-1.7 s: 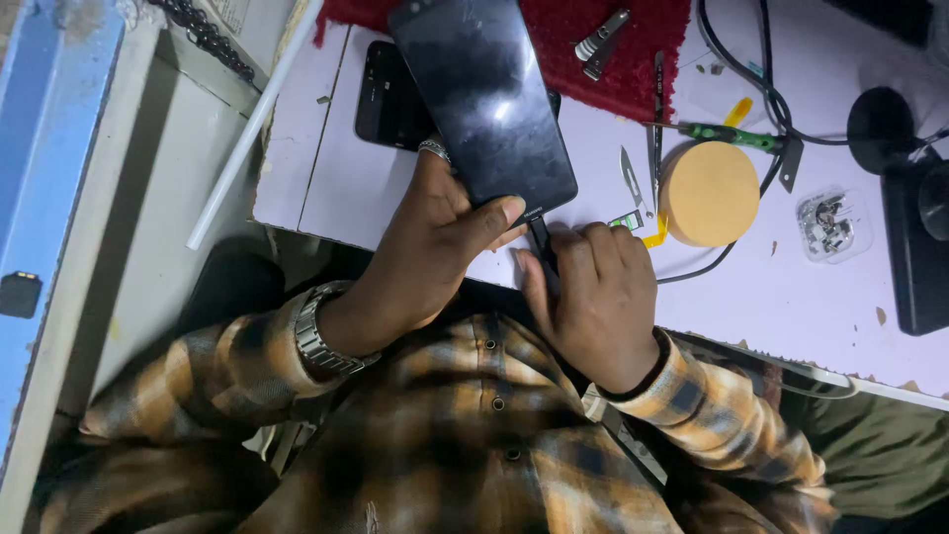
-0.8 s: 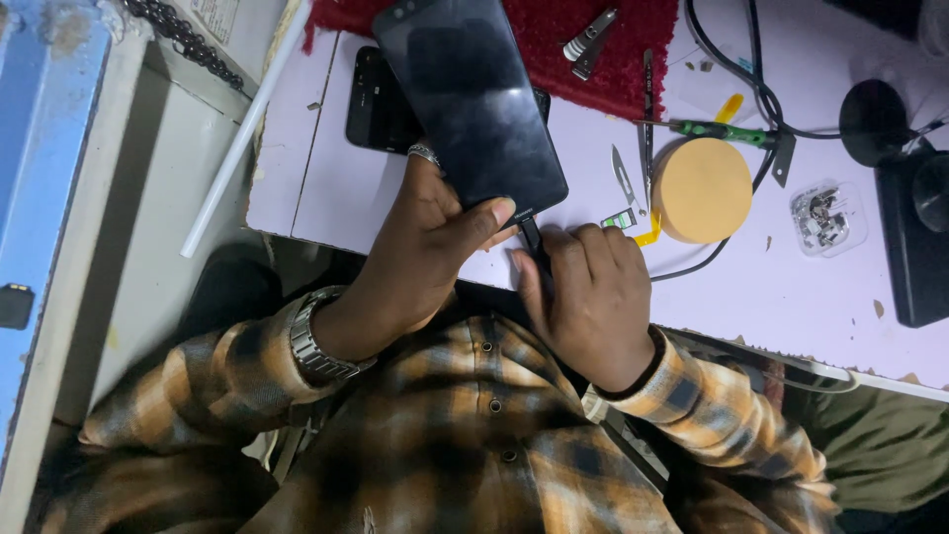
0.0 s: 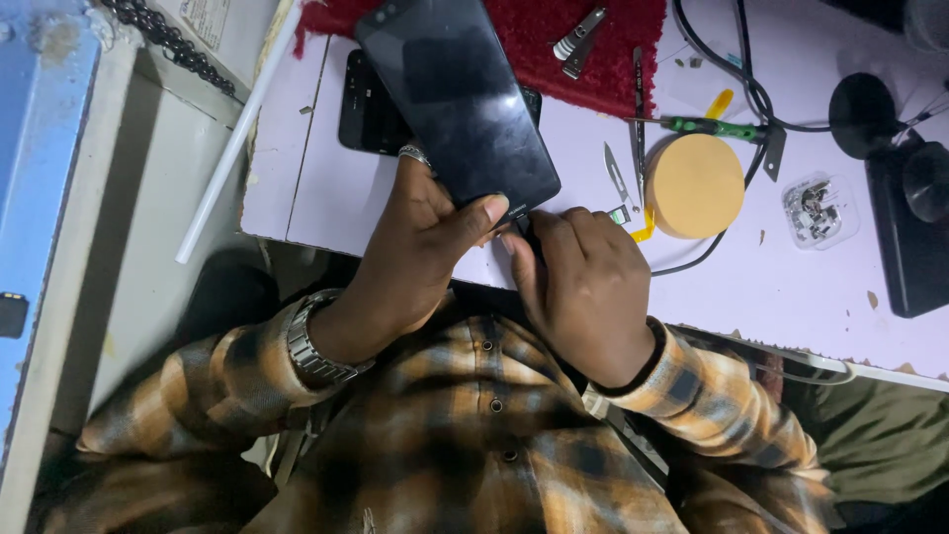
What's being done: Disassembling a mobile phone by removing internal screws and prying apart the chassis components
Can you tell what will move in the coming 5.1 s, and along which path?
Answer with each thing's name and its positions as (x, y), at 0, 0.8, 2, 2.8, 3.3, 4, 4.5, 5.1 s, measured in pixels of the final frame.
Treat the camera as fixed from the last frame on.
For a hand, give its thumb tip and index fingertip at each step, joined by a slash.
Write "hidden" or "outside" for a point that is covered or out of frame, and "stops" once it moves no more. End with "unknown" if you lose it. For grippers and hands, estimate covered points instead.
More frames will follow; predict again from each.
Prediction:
smartphone body with yellow-edged battery: (460, 101) (463, 101) (490, 118) (449, 163) (449, 156) (472, 177) (477, 161) (498, 175)
black phone back cover: (383, 107) (383, 107) (383, 107) (383, 107) (383, 107) (447, 122) (535, 133) (534, 205)
black charging cable: (710, 252) (708, 252) (722, 286) stops
left hand: (496, 201)/(473, 158) (503, 203)/(482, 146) (495, 201)/(495, 147) (410, 140)/(477, 140) (411, 137)/(472, 142) (443, 154)/(486, 172) (478, 182)/(464, 131) (489, 239)/(491, 157)
right hand: (510, 239)/(535, 229) (516, 229)/(539, 225) (533, 213)/(533, 186) (466, 288)/(475, 214) (511, 284)/(515, 186) (541, 124)/(546, 107) (575, 123)/(583, 112) (575, 109)/(567, 128)

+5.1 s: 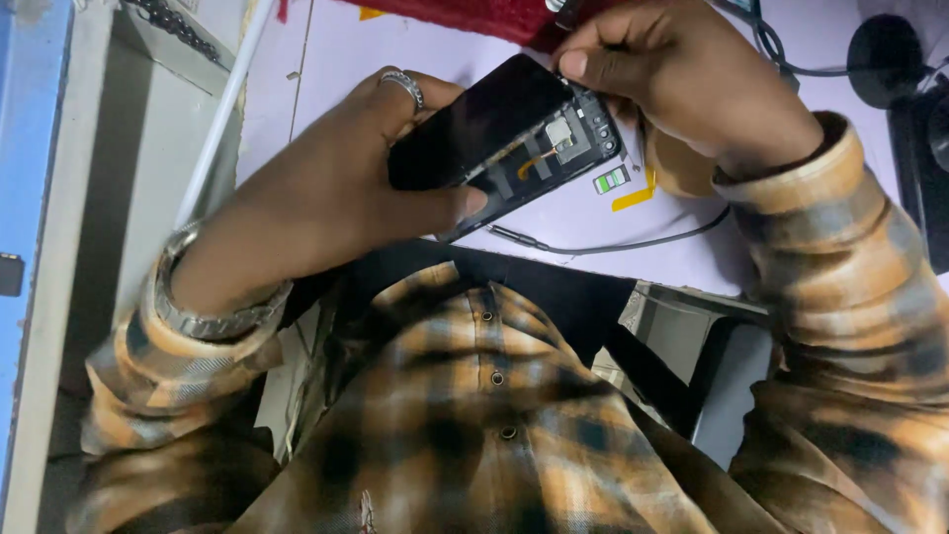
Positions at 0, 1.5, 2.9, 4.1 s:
smartphone body with yellow-edged battery: (477, 131) (411, 139) (419, 140) (443, 161)
black phone back cover: (522, 166) (487, 156) (492, 184) (530, 177)
left hand: (469, 196)/(471, 113) (390, 127)/(398, 88) (410, 123)/(422, 61) (423, 158)/(454, 85)
right hand: (562, 61)/(554, 83) (538, 61)/(532, 39) (576, 134)/(574, 140) (620, 118)/(601, 115)

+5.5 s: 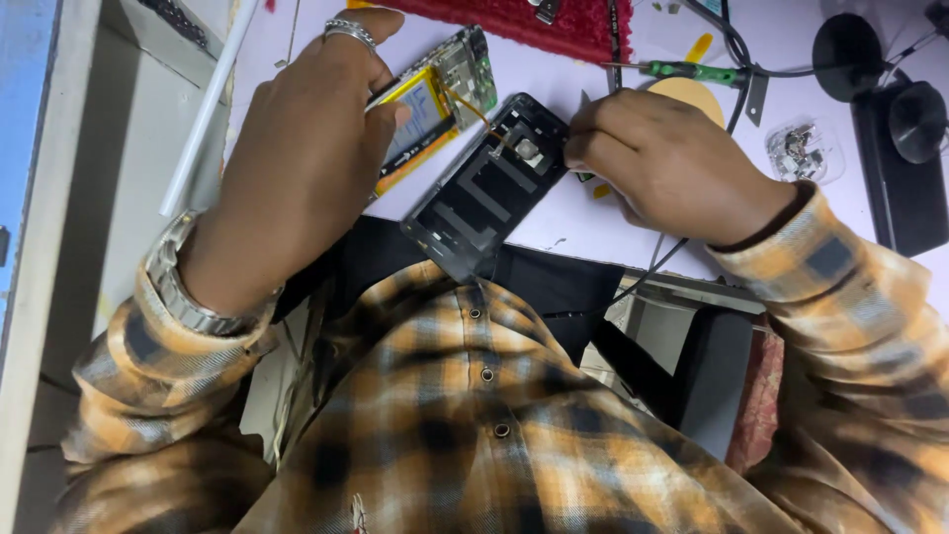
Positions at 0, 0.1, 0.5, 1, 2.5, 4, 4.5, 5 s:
smartphone body with yellow-edged battery: (420, 111) (426, 92) (471, 51) (428, 83) (476, 198) stops
black phone back cover: (486, 187) (478, 178) (457, 124) hidden (420, 117) stops
left hand: (390, 113)/(379, 87) (387, 102)/(396, 28) (427, 50)/(452, 28) (460, 139)/(474, 123) (404, 336)/(429, 190) (459, 305)/(459, 225) (459, 290)/(452, 224) (452, 315)/(456, 229)
right hand: (580, 163)/(574, 152) (576, 159)/(568, 152) (531, 129)/(531, 125) (544, 83)/(564, 11) (516, 230)/(520, 211) unknown

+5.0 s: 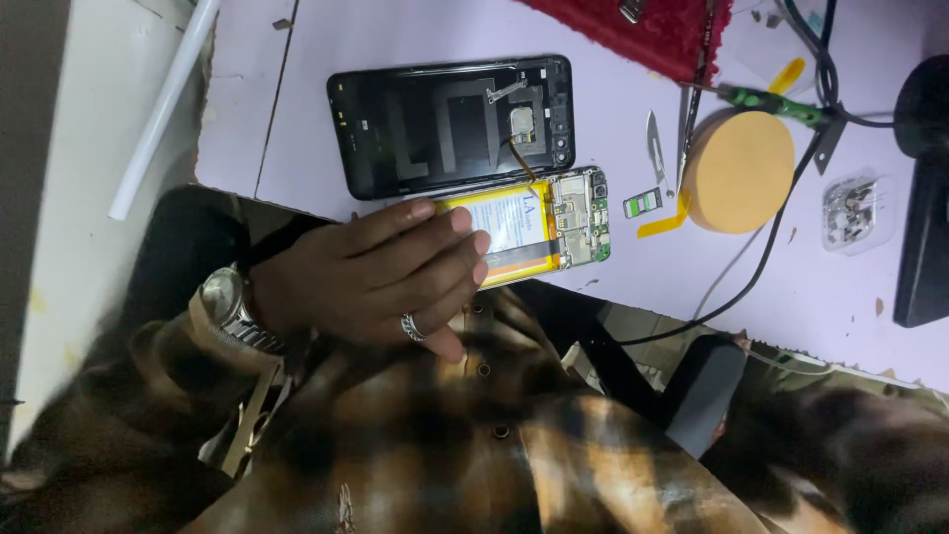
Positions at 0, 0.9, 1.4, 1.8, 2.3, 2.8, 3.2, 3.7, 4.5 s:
smartphone body with yellow-edged battery: (497, 233) (503, 232) (510, 230) (517, 222) (521, 216) (518, 211) (515, 209) (513, 209) (506, 211)
left hand: (464, 366)/(478, 268) (480, 343)/(486, 270) (470, 361)/(483, 274) (476, 367)/(489, 282) (559, 295)/(559, 239) (527, 272)/(557, 236) (533, 263)/(554, 233) (538, 278)/(552, 237) (528, 280)/(551, 237)

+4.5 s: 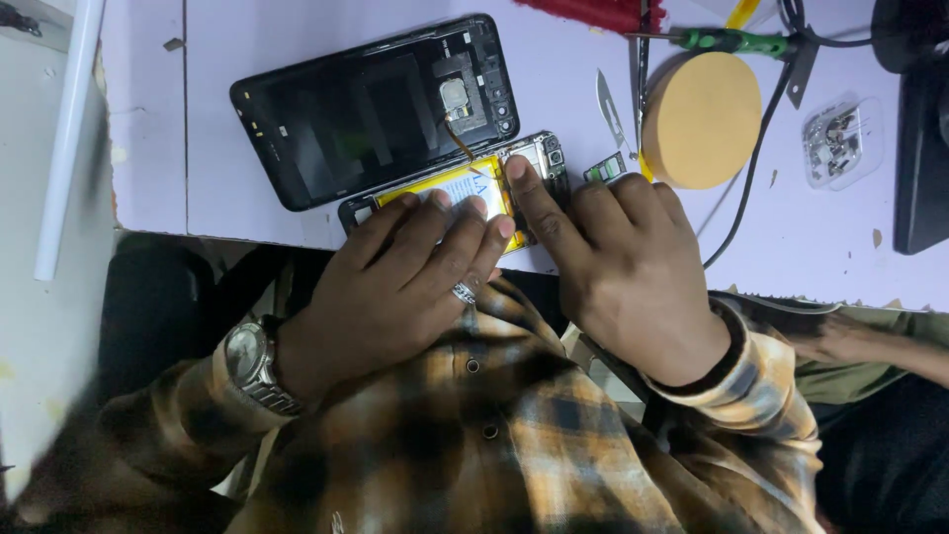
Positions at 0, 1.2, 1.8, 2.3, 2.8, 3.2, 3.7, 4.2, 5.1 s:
small metal bracket: hidden hidden (526, 242) (528, 227) (527, 226) (535, 223) (538, 221) (545, 220) (547, 218)
left hand: (487, 271)/(504, 223) (495, 247)/(504, 222) (501, 255)/(505, 223) (490, 252)/(503, 220) (496, 257)/(505, 221) (495, 259)/(506, 221) (500, 257)/(508, 219) (496, 251)/(522, 224) (486, 246)/(524, 220)
right hand: (561, 220)/(518, 164) (609, 237)/(620, 232) (545, 252)/(546, 246) (565, 253)/(539, 235) (556, 252)/(537, 235) (539, 235)/(542, 237) (547, 251)/(531, 229) (573, 256)/(550, 231) (573, 260)/(555, 230)

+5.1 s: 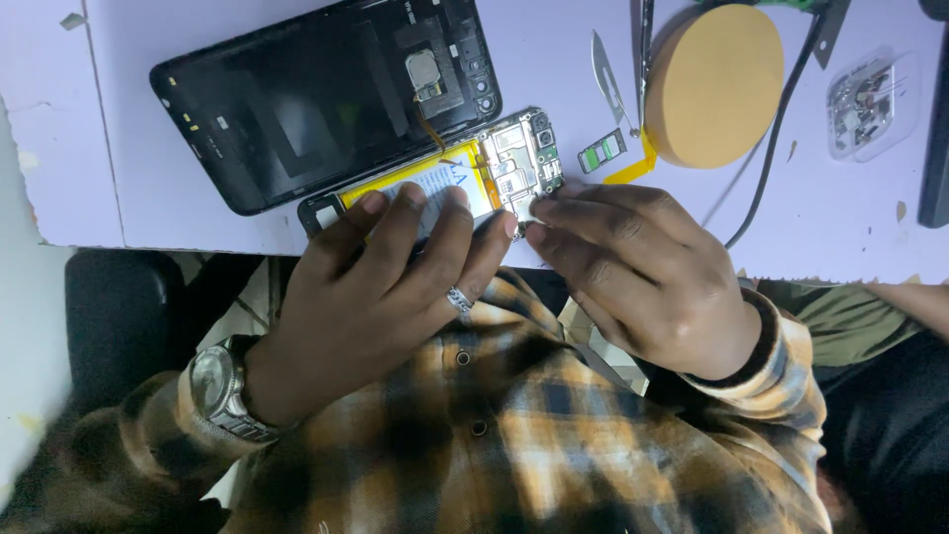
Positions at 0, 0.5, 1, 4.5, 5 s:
smartphone body with yellow-edged battery: (433, 188) (433, 187) (434, 188) (435, 208) (438, 210)
left hand: (463, 243)/(503, 215) (465, 247)/(504, 212) (460, 247)/(504, 214) (438, 247)/(491, 224) (442, 247)/(492, 220)

